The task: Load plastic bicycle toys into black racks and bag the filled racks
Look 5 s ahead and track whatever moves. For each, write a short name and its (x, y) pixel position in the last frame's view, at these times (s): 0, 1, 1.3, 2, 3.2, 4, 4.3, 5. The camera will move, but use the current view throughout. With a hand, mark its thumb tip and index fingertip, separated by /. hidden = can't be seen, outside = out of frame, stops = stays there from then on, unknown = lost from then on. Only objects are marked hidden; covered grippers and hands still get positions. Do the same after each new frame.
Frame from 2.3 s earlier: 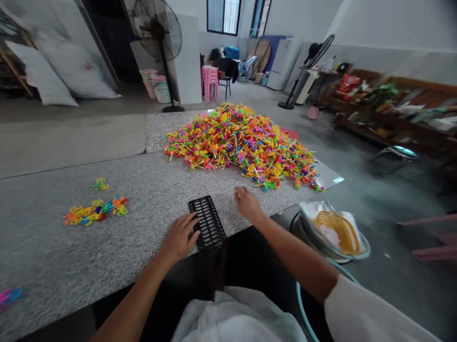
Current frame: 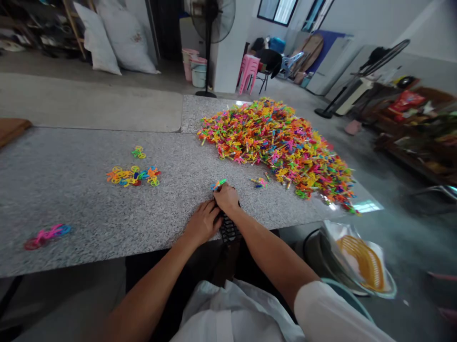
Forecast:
black plastic rack: (228, 224) (229, 213) (230, 213) (227, 214) (231, 214) (232, 216) (233, 223) (232, 215)
green and blue toy bicycle: (221, 184) (216, 184) (217, 185) (217, 183) (211, 188) (214, 190) (218, 186) (212, 190)
pink and blue toy bicycle: (258, 182) (247, 188) (245, 181) (234, 187) (232, 188) (231, 185) (231, 198) (231, 182)
left hand: (220, 218)/(223, 210) (218, 215)/(219, 208) (215, 194)/(210, 181) (220, 186)/(217, 182) (213, 195)/(211, 192) (217, 196)/(209, 180) (233, 195)/(228, 196) (210, 202)/(208, 193)
right hand: (216, 190)/(219, 190) (258, 187)/(252, 185) (250, 191)/(248, 192) (231, 193)/(232, 194) (238, 189)/(236, 189) (232, 191)/(233, 191) (228, 201)/(227, 201) (226, 189)/(226, 190)

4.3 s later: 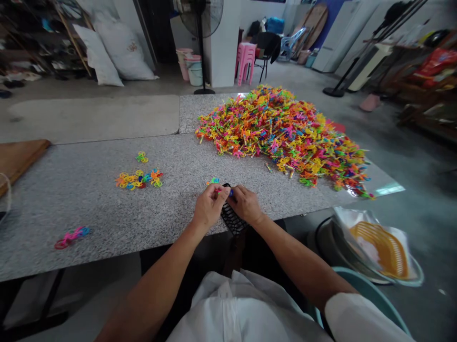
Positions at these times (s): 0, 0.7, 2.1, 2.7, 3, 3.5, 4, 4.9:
black plastic rack: (232, 216) (234, 209) (226, 211) (219, 217) (219, 217) (220, 219) (219, 219) (227, 212)
green and blue toy bicycle: (214, 181) (212, 186) (212, 185) (218, 182) (219, 183) (219, 183) (217, 182) (209, 191)
pink and blue toy bicycle: (231, 192) (231, 177) (230, 182) (228, 182) (228, 183) (228, 182) (228, 183) (224, 183)
left hand: (228, 189)/(225, 191) (211, 198)/(209, 189) (215, 193)/(211, 180) (222, 188)/(220, 185) (221, 188)/(220, 184) (221, 187)/(220, 184) (221, 189)/(220, 176) (210, 198)/(209, 195)
right hand: (227, 195)/(226, 195) (226, 183)/(227, 185) (227, 188)/(225, 181) (222, 188)/(227, 187) (222, 188)/(227, 187) (222, 188)/(227, 187) (223, 190)/(225, 183) (222, 190)/(223, 190)

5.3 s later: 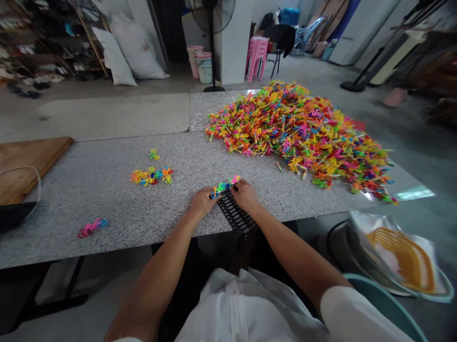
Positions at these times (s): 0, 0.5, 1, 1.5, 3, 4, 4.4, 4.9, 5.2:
black plastic rack: (237, 212) (236, 212) (235, 211) (236, 209) (253, 207) (254, 201) (253, 200) (243, 202) (246, 202)
yellow and purple toy bicycle: hidden hidden hidden hidden (289, 173) (289, 173) (289, 173) (279, 173) (274, 174)
left hand: (220, 197)/(220, 196) (219, 197)/(219, 194) (219, 195)/(218, 196) (218, 193)/(216, 191) (217, 199)/(221, 193) (218, 198)/(222, 193) (216, 199)/(221, 194) (217, 196)/(218, 191) (216, 201)/(216, 183)
right hand: (231, 188)/(232, 190) (231, 188)/(232, 189) (230, 187)/(231, 189) (281, 168)/(280, 169) (226, 197)/(223, 198) (225, 198)/(224, 198) (223, 198)/(224, 197) (287, 169)/(286, 169) (272, 180)/(270, 180)

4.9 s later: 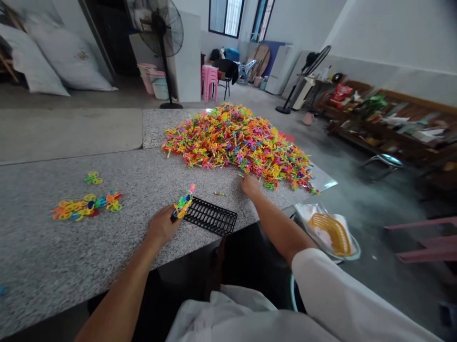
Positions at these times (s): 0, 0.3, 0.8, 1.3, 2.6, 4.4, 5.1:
black plastic rack: (209, 216) (212, 213) (217, 214) (218, 213) (203, 220) (212, 213) (201, 221)
yellow and purple toy bicycle: (238, 182) (234, 183) (228, 188) (225, 186) (196, 195) stops
left hand: (180, 215)/(181, 209) (180, 220)/(178, 201) (188, 201)/(183, 195) (189, 210)/(173, 196) (187, 212)/(178, 199) (186, 212)/(178, 199) (122, 197)/(114, 197)
right hand: (245, 178)/(244, 177) (233, 190)/(232, 189) (231, 192)/(234, 191) (228, 193)/(229, 195) (198, 200)/(198, 199) unknown

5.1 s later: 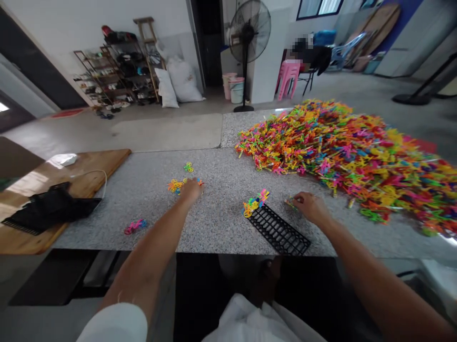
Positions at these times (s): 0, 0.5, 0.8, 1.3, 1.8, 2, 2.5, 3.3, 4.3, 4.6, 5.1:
orange and blue toy bicycle: (198, 183) (208, 184) (253, 209) (263, 220) (265, 233) (271, 237) (289, 222) (254, 209) stops
yellow and red toy bicycle: (203, 191) (203, 191) (203, 191) (203, 191) (203, 191) (203, 191) (203, 191) (203, 191) (204, 197) (210, 204) (236, 224)
small pale candy tube: hidden (271, 208) (257, 212) (261, 221) (263, 230) hidden hidden hidden hidden hidden hidden
small pale candy tube: (290, 204) (290, 204) (290, 204) (290, 204) (290, 204) (290, 204) (290, 204) (290, 204) (286, 205) (240, 232) (242, 226)
left hand: (203, 184)/(198, 183) (208, 184)/(210, 185) (247, 207)/(246, 210) (258, 220)/(252, 219) (263, 229)/(255, 232) (268, 238)/(260, 236) (248, 227)/(245, 223) (244, 215)/(248, 212) (204, 202)/(203, 197) (207, 206)/(205, 203) (237, 224)/(233, 223)
right hand: (292, 200)/(293, 202) (273, 211)/(273, 208) (258, 214)/(256, 212) (266, 223)/(262, 222) (265, 233)/(260, 230) (266, 242)/(264, 240) (273, 225)/(274, 230) (254, 217)/(255, 214) (284, 208)/(283, 213) (239, 239)/(240, 241) (245, 230)/(242, 228)

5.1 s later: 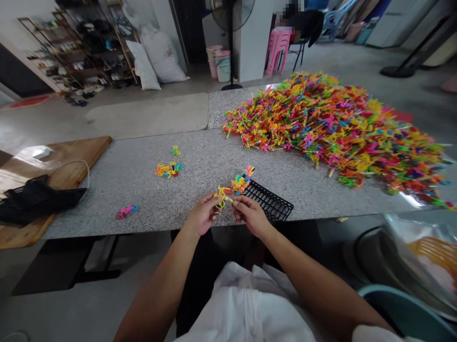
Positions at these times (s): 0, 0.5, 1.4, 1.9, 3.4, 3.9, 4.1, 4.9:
black plastic rack: (266, 200) (266, 200) (266, 200) (266, 200) (259, 202) (259, 203) (258, 204) (256, 192)
green and blue toy bicycle: (239, 180) (239, 180) (239, 180) (239, 180) (237, 180) (238, 180) (237, 180) (229, 181)
pink and blue toy bicycle: (248, 170) (248, 170) (248, 170) (248, 170) (248, 170) (248, 171) (247, 170) (236, 168)
yellow toy bicycle: (236, 185) (236, 185) (236, 185) (236, 185) (234, 185) (235, 185) (234, 186) (227, 187)
yellow and purple toy bicycle: (248, 175) (248, 175) (248, 175) (248, 175) (247, 175) (248, 175) (247, 175) (236, 174)
yellow and red toy bicycle: (222, 196) (230, 201) (232, 199) (240, 205) (261, 175) (254, 173) (253, 174) (244, 172)
small pale candy tube: (230, 199) (236, 202) (244, 201) (245, 205) hidden hidden hidden hidden
left hand: (225, 198)/(222, 198) (231, 198)/(231, 200) (235, 194)/(231, 196) (241, 201)/(237, 203) (233, 197)/(232, 189) (233, 194)/(233, 188) (233, 193)/(234, 188) (228, 192)/(229, 190)
right hand: (232, 202)/(230, 202) (240, 203)/(239, 208) (250, 205)/(246, 205) (249, 207)/(246, 210) (254, 182)/(255, 184) (252, 179)/(253, 180) (250, 180)/(252, 181) (314, 152)/(324, 144)

